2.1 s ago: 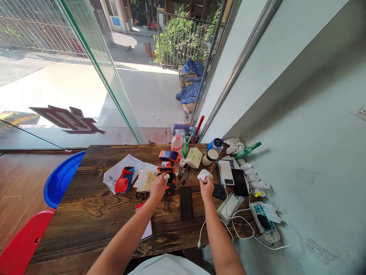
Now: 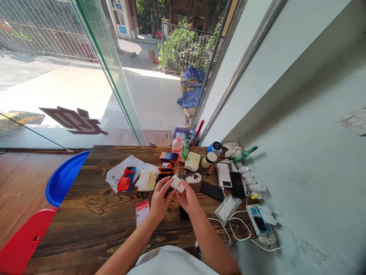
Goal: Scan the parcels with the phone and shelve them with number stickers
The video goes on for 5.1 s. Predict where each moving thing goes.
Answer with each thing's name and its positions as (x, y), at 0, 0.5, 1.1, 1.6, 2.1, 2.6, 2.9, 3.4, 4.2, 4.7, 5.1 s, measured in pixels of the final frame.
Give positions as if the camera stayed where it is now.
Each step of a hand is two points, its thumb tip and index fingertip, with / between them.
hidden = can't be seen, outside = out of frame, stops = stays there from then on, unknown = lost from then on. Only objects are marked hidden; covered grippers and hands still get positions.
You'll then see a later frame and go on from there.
white label paper roll: (178, 184) (182, 193) (183, 197) (186, 195) (185, 197) (186, 197) (187, 198) (184, 205) (183, 202) stops
left hand: (173, 191)/(174, 179) (176, 206)/(183, 202) (181, 209)/(183, 209) (183, 210)/(186, 208) (180, 211)/(184, 209) (183, 210)/(183, 210) (182, 220)/(184, 222) (184, 215)/(187, 206) (180, 213)/(186, 213) stops
right hand: (182, 179)/(177, 183) (189, 198)/(184, 191) (188, 205)/(185, 196) (190, 206)/(188, 196) (190, 207)/(187, 197) (192, 208)/(188, 198) (199, 202)/(190, 196) (189, 206)/(185, 206) (187, 209)/(183, 202) stops

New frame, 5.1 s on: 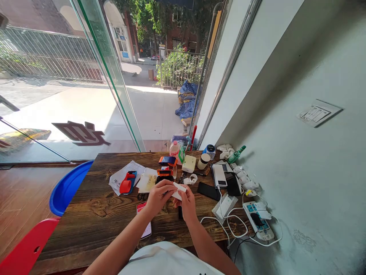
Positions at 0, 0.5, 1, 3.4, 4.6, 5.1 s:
white label paper roll: (179, 191) (179, 191) (158, 200) (98, 195) hidden hidden
small white roll spacer: (187, 181) (187, 181) (187, 181) (187, 181) (188, 180) (173, 182)
left hand: (174, 191)/(177, 191) (174, 192)/(176, 192) (82, 216)/(77, 225) (79, 186)/(88, 175) (183, 175)/(184, 174) unknown
right hand: (179, 189)/(177, 187) (178, 190)/(176, 189) (158, 197)/(159, 196) (93, 197)/(104, 195) unknown

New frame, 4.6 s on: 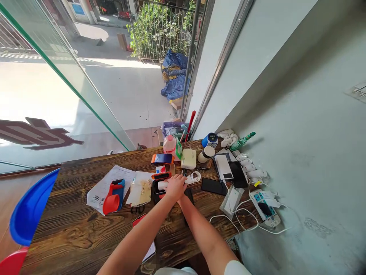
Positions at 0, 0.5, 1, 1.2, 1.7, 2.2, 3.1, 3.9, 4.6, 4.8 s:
small white roll spacer: (189, 180) (172, 185) (153, 190) (156, 185) (156, 185) (157, 185) hidden hidden hidden hidden

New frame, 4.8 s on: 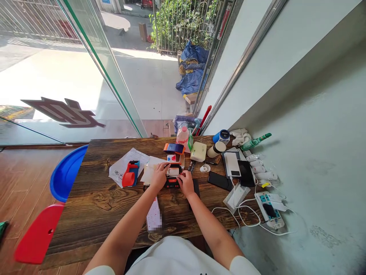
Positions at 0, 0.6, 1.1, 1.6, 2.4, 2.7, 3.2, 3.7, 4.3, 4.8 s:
strip of printed number stickers: (205, 168) (205, 168) (205, 169) (199, 170) (195, 204) (194, 208) (188, 214) (200, 201) (183, 211) (190, 202)
left hand: (165, 172)/(172, 165) (165, 181)/(172, 175) (156, 199)/(163, 189) (165, 197)/(170, 188) (189, 202)/(188, 194) (189, 204)/(195, 202) (179, 212)/(189, 203) (178, 213)/(187, 212) (182, 211)/(186, 209) (183, 205)/(189, 210)
right hand: (178, 177)/(177, 177) (182, 180)/(177, 173) (202, 172)/(207, 164) (196, 169)/(199, 166) (196, 204)/(195, 194) (193, 219)/(196, 199) (195, 224)/(199, 222) (216, 194)/(216, 191) (188, 214)/(188, 200) (189, 205)/(189, 197)

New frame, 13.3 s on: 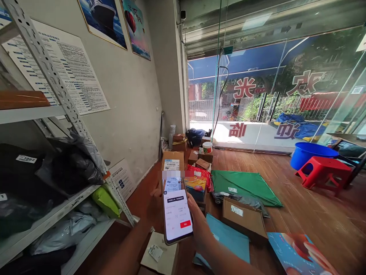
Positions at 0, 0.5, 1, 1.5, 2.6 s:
smartphone with lit screen: (177, 210) (195, 214) (200, 215) (201, 216) (205, 205)
right hand: (186, 199)/(178, 193) (198, 195)/(192, 202) (209, 196)/(201, 203) (205, 198)/(200, 205) (202, 217)/(211, 194)

